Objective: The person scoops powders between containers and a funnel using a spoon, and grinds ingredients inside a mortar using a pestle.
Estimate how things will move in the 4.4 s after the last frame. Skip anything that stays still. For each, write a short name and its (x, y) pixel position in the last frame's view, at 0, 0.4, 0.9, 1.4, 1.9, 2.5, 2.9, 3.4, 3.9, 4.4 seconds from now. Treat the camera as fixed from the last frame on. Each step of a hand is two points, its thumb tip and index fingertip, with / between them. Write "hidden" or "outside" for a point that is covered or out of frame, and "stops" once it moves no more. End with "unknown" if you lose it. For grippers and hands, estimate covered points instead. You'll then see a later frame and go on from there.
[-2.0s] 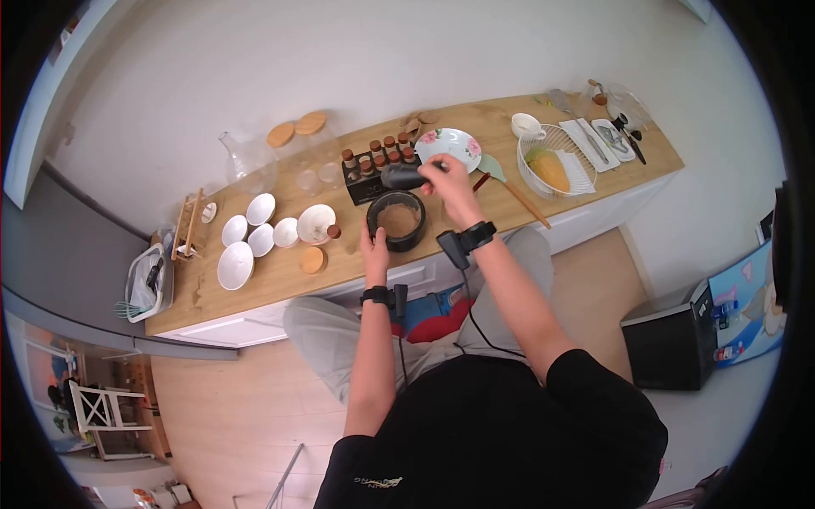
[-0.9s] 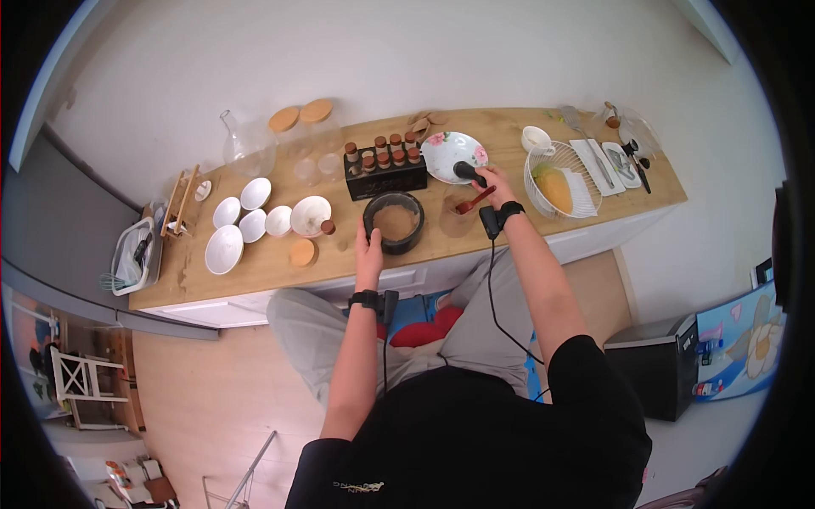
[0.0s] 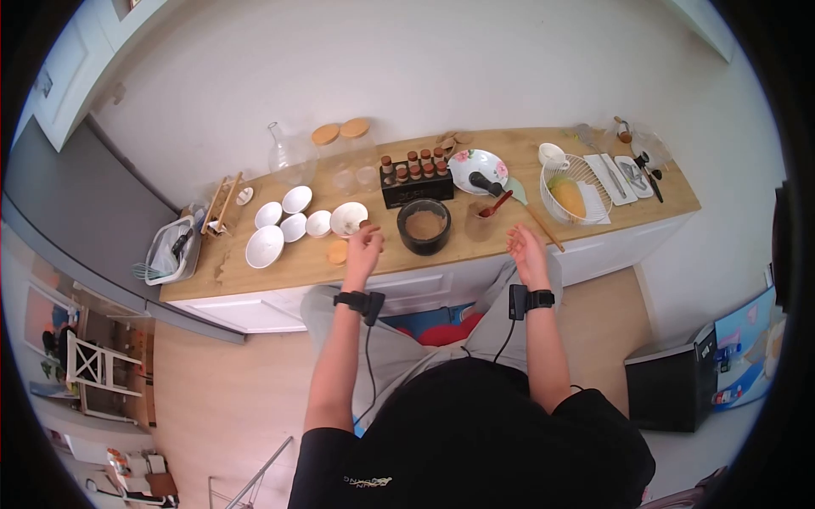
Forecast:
translucent plastic funnel: (348, 220) (348, 220) (349, 218) (399, 220) (426, 224) (439, 199) (422, 208) (416, 216) (461, 221) (463, 226)
small glass spice vial: (366, 233) (366, 233) (366, 233) (366, 234) (366, 234) (412, 231) (428, 254) (429, 262) (388, 255) (383, 259)
brown wooden vial cap: (365, 225) (365, 225) (365, 225) (365, 225) (365, 225) (415, 220) (431, 246) (432, 252) (384, 243) (365, 241)
left hand: (378, 234)/(375, 226) (344, 222)/(334, 219) (334, 210)/(330, 216) (386, 229)/(383, 241) (378, 233)/(360, 223) (422, 234)/(415, 226) (443, 252)/(436, 245) (442, 259)/(435, 257) (406, 245)/(404, 257) (381, 240)/(386, 249)
right hand: (521, 226)/(516, 225) (482, 222)/(480, 222) (471, 230)/(470, 231) (411, 222)/(410, 212) (436, 222)/(430, 219) (452, 200)/(442, 203) (433, 207)/(423, 212) (429, 212)/(421, 219) (469, 219)/(465, 225) (473, 226)/(467, 230)

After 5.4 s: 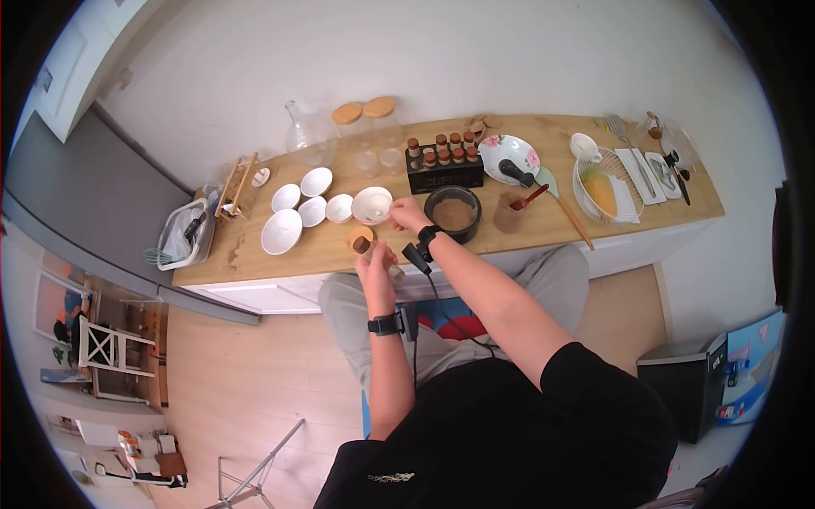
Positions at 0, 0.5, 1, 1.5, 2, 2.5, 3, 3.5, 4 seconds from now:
small glass spice vial: (378, 258) (382, 256) hidden hidden hidden (448, 262) (437, 259) (412, 253) (397, 225)
brown wooden vial cap: (362, 244) (376, 245) (445, 254) (453, 256) (448, 253) (453, 253) (477, 233) (496, 231) (494, 236)
left hand: (381, 241)/(383, 244) (396, 245)/(394, 252) (442, 263)/(444, 257) (454, 265)/(454, 256) (446, 261)/(445, 257) (447, 262)/(446, 257) (445, 259)/(437, 262) (427, 246)/(420, 258) (408, 214)/(405, 222)
right hand: (391, 210)/(387, 214) (395, 215)/(394, 221) (435, 263)/(444, 253) (446, 270)/(454, 253) (443, 265)/(451, 245) (448, 258)/(452, 241) (473, 245)/(473, 227) (488, 233)/(492, 230) (486, 235)/(489, 230)

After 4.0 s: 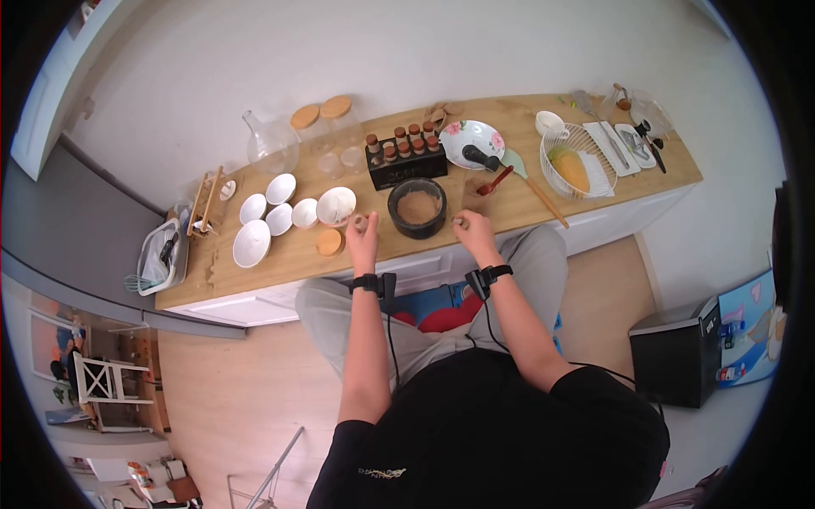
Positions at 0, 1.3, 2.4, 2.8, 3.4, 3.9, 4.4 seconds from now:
translucent plastic funnel: (336, 206) (338, 203) (364, 203) (364, 207) (360, 204) (360, 202) (365, 200)
left hand: (372, 212)/(370, 220) (336, 213)/(332, 210) (353, 220)/(354, 214) (370, 222)/(359, 202) (378, 208)/(349, 191) (375, 201)/(348, 189) (359, 202)/(353, 184)
right hand: (454, 224)/(457, 219) (468, 212)/(470, 212) (473, 210)/(475, 211) (474, 210)/(476, 212) (474, 212)/(475, 213) (473, 213)/(474, 213) (388, 201)/(390, 201)

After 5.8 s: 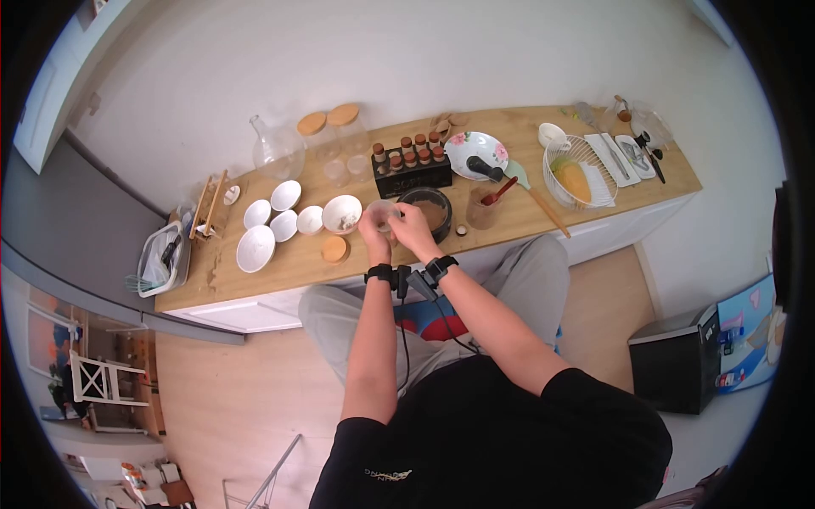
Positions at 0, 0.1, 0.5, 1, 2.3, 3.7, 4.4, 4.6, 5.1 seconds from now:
red-brown spoon: (499, 192) (499, 192) (497, 194) (502, 173) (442, 214) (397, 220) (453, 197) (445, 199) (437, 213)
right hand: (390, 215)/(389, 214) (403, 209)/(404, 207) (510, 179)/(510, 181) (509, 164)/(510, 168) (464, 207)/(461, 208) (408, 226)/(406, 217) (465, 191)/(465, 189) (452, 189)/(452, 186) (456, 209)/(453, 209)

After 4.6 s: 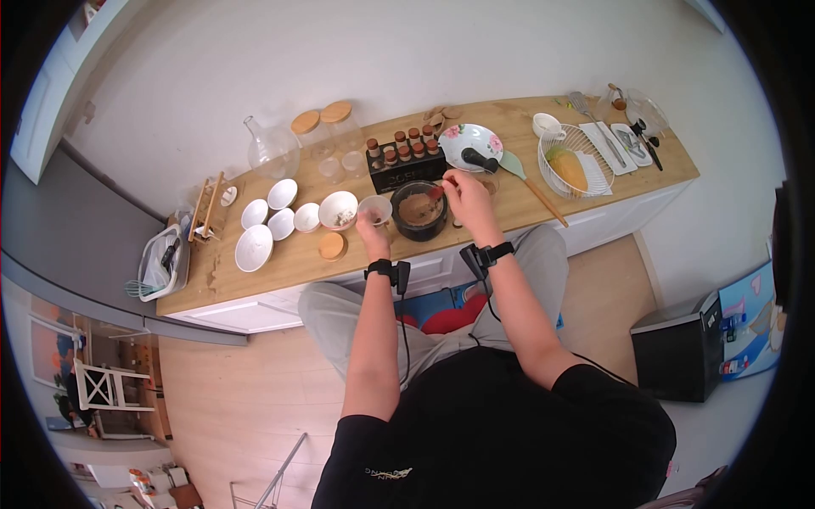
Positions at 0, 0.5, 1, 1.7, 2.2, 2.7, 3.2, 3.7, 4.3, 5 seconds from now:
red-brown spoon: (439, 191) (433, 206) (438, 192) (407, 203) (416, 194) (443, 202) (432, 211) (438, 195) (406, 202) (444, 187)
right hand: (446, 181)/(446, 178) (451, 201)/(448, 201) (463, 188)/(459, 189) (425, 203)/(423, 199) (440, 197)/(437, 192) (443, 178)/(453, 184) (452, 201)/(448, 206) (470, 184)/(460, 191) (420, 201)/(418, 198) (453, 177)/(456, 176)

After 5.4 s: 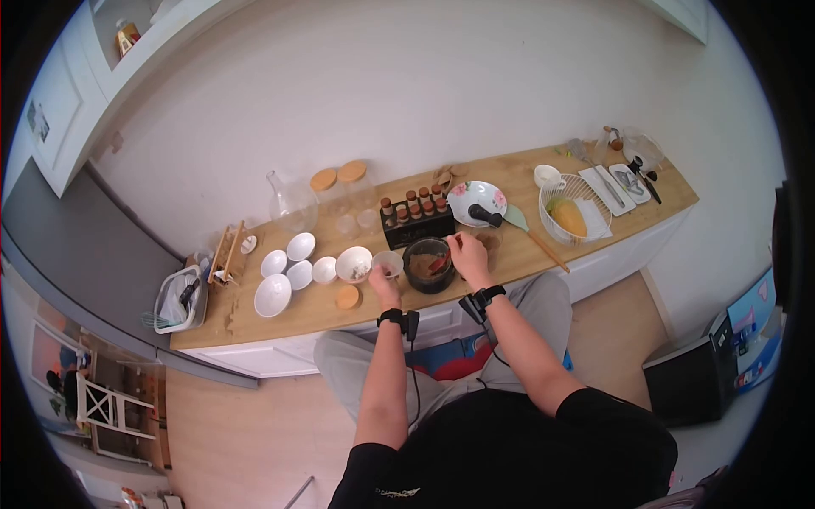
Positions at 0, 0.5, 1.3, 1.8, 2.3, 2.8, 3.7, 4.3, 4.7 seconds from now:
red-brown spoon: (442, 258) (442, 261) (418, 253) (417, 247) (431, 240) (430, 256) (446, 254) (445, 260) (443, 262)
right hand: (450, 237)/(454, 242) (462, 250)/(458, 256) (437, 243)/(435, 245) (434, 246)/(431, 244) (445, 237)/(444, 234) (436, 248)/(436, 248) (450, 244)/(452, 244) (455, 246)/(457, 251) (462, 251)/(457, 257)

